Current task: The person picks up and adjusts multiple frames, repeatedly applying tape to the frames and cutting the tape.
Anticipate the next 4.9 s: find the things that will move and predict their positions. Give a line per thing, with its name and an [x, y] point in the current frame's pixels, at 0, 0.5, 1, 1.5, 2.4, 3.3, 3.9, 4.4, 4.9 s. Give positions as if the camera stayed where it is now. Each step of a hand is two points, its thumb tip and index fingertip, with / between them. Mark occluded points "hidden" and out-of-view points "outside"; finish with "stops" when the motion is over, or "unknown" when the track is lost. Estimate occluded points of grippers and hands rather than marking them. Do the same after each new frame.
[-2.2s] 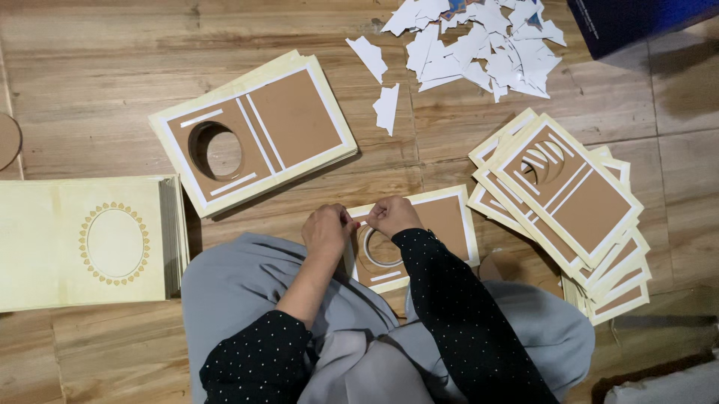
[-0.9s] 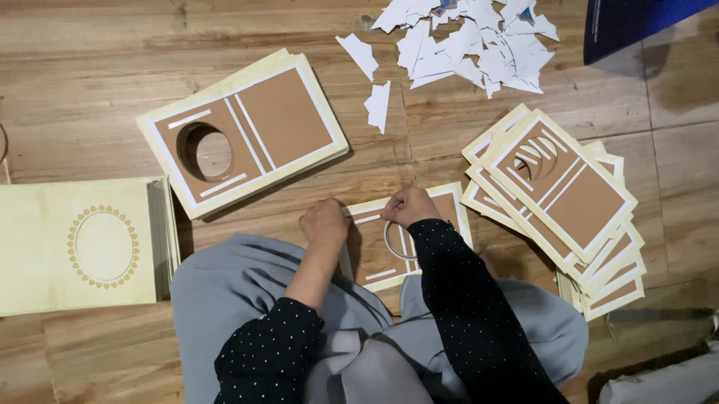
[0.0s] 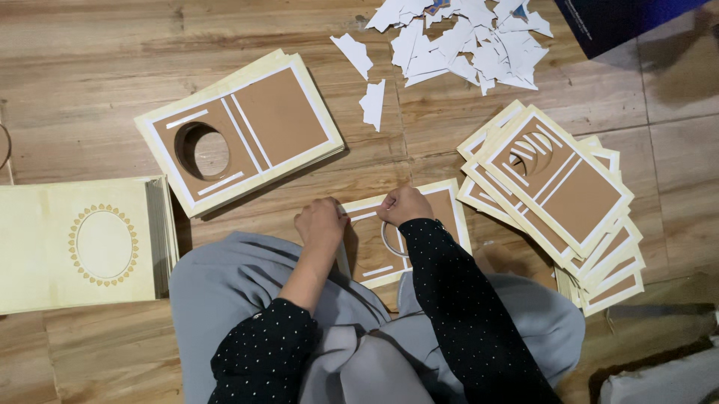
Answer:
white tape roll: [400, 236] [399, 236] [460, 243] [457, 265] [600, 267] [461, 255] [308, 255] [167, 224] [184, 209]
taped card frame with oval hole: [404, 232] [400, 234] [396, 229] [382, 225] [543, 171] stops
stack of card frames with oval holes: [243, 134] [243, 134] [243, 134] [243, 134] [242, 134] [271, 124] stops
left hand: [343, 219]/[336, 218] [362, 231]/[373, 212] [357, 234]/[371, 214] [334, 233]/[310, 221] [261, 192]/[219, 152] [247, 164]/[251, 165] [33, 322]/[57, 316] [43, 288]/[63, 284] [15, 280]/[42, 288]
right hand: [381, 212]/[383, 210] [380, 213]/[383, 210] [458, 192]/[465, 200] [445, 229]/[451, 235] [640, 225]/[640, 233] [460, 242]/[471, 208] [295, 230]/[294, 211] [80, 218]/[125, 179] [130, 207]/[155, 184]

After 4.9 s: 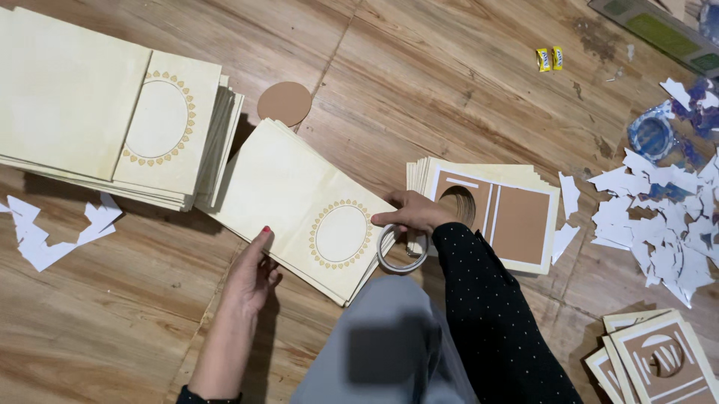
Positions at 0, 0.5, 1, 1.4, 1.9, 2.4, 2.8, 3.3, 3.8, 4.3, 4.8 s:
white tape roll: [402, 247] [450, 265] outside outside outside outside stops
stack of cream cards: [301, 213] [337, 227] [614, 357] [604, 385] [570, 384] outside outside [541, 358] [557, 362] [551, 357] [551, 357]
left hand: [271, 230]/[268, 241] [294, 217]/[292, 225] [550, 347]/[527, 312] [523, 297]/[536, 314] [542, 359]/[520, 313] outside/[660, 370] outside [497, 338]/[479, 296] [492, 334]/[481, 299] [496, 319]/[488, 322] [498, 313]/[495, 315]
right hand: [371, 222]/[379, 207] [412, 223]/[423, 226] outside/[665, 377] outside outside outside outside [570, 398]/[538, 385] [544, 396]/outside [505, 378]/[531, 349] [572, 378]/[574, 369]

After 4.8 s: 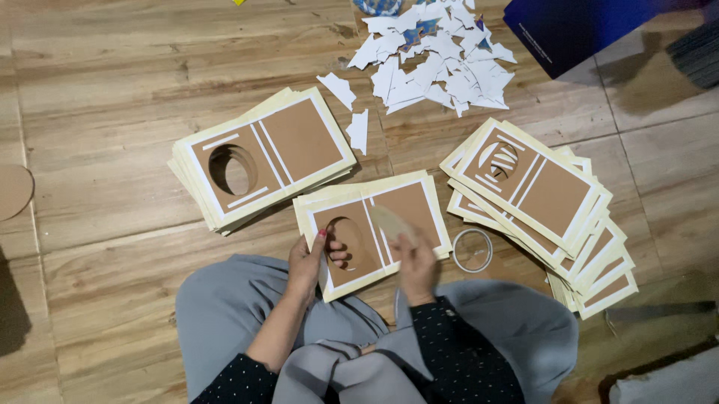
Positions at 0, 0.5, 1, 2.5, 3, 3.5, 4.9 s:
brown and cream card frame: [376, 233] [393, 239] [389, 214] [428, 198] [428, 198] [428, 198] hidden
brown and cream card frame: hidden hidden hidden [379, 264] [372, 261] [367, 254] [377, 256]
oval card cutout: [393, 224] [510, 270] stops
oval card cutout: hidden hidden hidden hidden [345, 245] hidden [537, 283]
left hand: [324, 231]/[331, 234] [326, 232]/[332, 227] [302, 229]/[310, 225] [328, 235]/[330, 240] [327, 235]/[334, 236] [315, 226]/[313, 221] [322, 230]/[331, 226]
right hand: [407, 241]/[407, 231] [450, 236]/[458, 229] [464, 232]/[461, 222] [393, 266]/[397, 241] [349, 253]/[349, 236] [515, 256]/[540, 237] [393, 276]/[379, 254]

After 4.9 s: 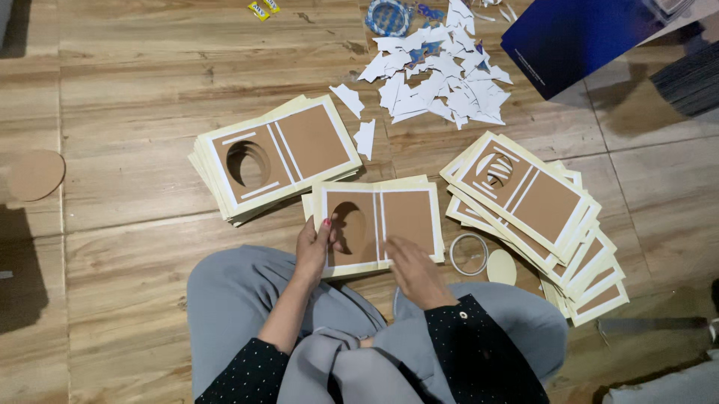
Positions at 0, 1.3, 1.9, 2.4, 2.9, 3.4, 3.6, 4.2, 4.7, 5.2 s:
brown and cream card frame: [379, 227] [295, 150] stops
brown and cream card frame: hidden [382, 230] [381, 229] [385, 232] [411, 216] [298, 137] [273, 142] stops
oval card cutout: hidden hidden [351, 230] [468, 254] [472, 264] [472, 264] [472, 264] [472, 264] [472, 264] hidden
oval card cutout: hidden hidden hidden hidden hidden hidden hidden hidden [355, 233] [464, 222]
left hand: [326, 220]/[335, 217] [351, 230]/[347, 237] [334, 221]/[339, 231] [314, 226]/[325, 234] [311, 213]/[333, 216] [265, 163]/[249, 157] [247, 183]/[198, 156] [329, 235]/[317, 226] [338, 225]/[343, 233] [333, 227]/[333, 222]
right hand: [391, 265]/[379, 243] [374, 280]/[385, 230] [345, 260]/[354, 227] [461, 263]/[478, 238] [406, 247]/[400, 231] [360, 270]/[379, 226] [350, 282]/[363, 233] [358, 279]/[358, 239] [330, 294]/[356, 228] [484, 227]/[484, 223]

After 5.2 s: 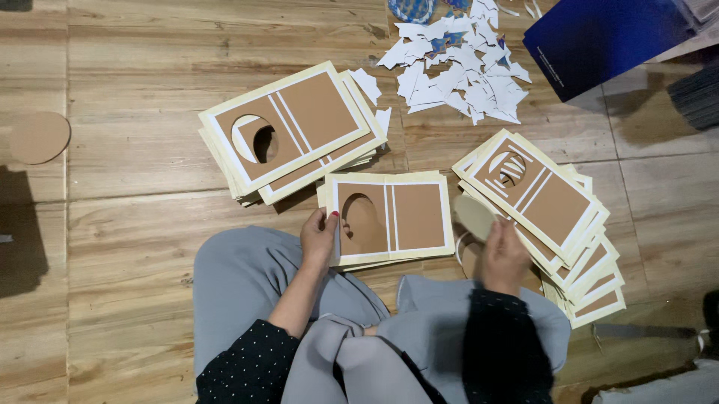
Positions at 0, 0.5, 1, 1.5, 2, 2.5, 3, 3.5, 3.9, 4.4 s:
brown and cream card frame: [390, 218] [320, 135] [307, 138] [307, 138] [307, 138] [307, 138] [307, 138] hidden hidden hidden
brown and cream card frame: hidden [388, 223] [389, 222] [398, 223] [397, 222] [344, 139] [320, 134] stops
oval card cutout: [476, 218] [485, 271] [485, 271] [485, 271] [485, 271] [485, 271] [485, 271] [485, 271] [485, 271] hidden
oval card cutout: hidden hidden hidden [370, 227] [456, 210] hidden hidden hidden hidden hidden
oval card cutout: hidden hidden hidden hidden hidden hidden hidden hidden [389, 212] [481, 249]
left hand: [342, 214]/[341, 208] [259, 139]/[236, 127] [338, 227]/[321, 215] [341, 217]/[347, 216] [338, 217]/[333, 208] [270, 144]/[266, 145] [342, 231]/[323, 217] [350, 220]/[352, 217] [348, 215]/[352, 216] [329, 219]/[314, 209]
right hand: [497, 225]/[495, 221] [408, 250]/[417, 224] [362, 270]/[363, 236] [355, 261]/[365, 226] [457, 222]/[462, 212] [425, 239]/[437, 217] [366, 273]/[368, 234] [347, 278]/[361, 222] [406, 221]/[402, 210] [423, 249]/[436, 223]

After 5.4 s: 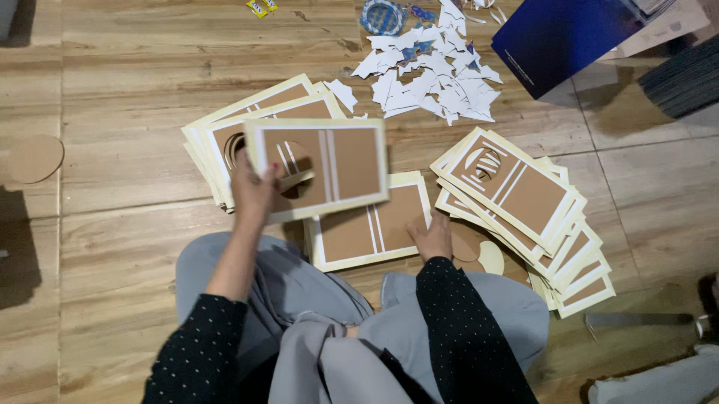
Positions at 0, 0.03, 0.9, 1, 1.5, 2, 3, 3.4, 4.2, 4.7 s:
brown and cream card frame: [322, 166] [308, 166] [293, 165] [293, 165] [293, 165] [293, 165] hidden hidden hidden hidden
brown and cream card frame: [373, 224] [373, 224] [382, 223] [382, 227] [372, 232] [376, 234] [290, 153] [290, 153] [290, 153] hidden
brown and cream card frame: hidden hidden hidden hidden hidden hidden [371, 220] [380, 235] [349, 195] [282, 151]
oval card cutout: hidden hidden hidden hidden hidden [357, 235] [477, 236] [477, 236] [477, 236] hidden
oval card cutout: hidden hidden hidden hidden hidden hidden hidden hidden [519, 209] [481, 243]
left hand: [277, 167]/[256, 147] [266, 171]/[236, 151] [330, 239]/[311, 226] [335, 238]/[331, 236] [327, 229]/[332, 229] [334, 225]/[345, 237] [329, 243]/[305, 225] [339, 236]/[338, 242] [292, 188]/[300, 187] [318, 230]/[305, 211]
right hand: [407, 226]/[433, 213] [406, 226]/[434, 211] [337, 275]/[365, 224] [340, 285]/[361, 226] [332, 293]/[343, 234] [373, 237]/[371, 236] [416, 227]/[434, 227] [422, 242]/[436, 220] [516, 223]/[547, 219] [414, 221]/[432, 212]

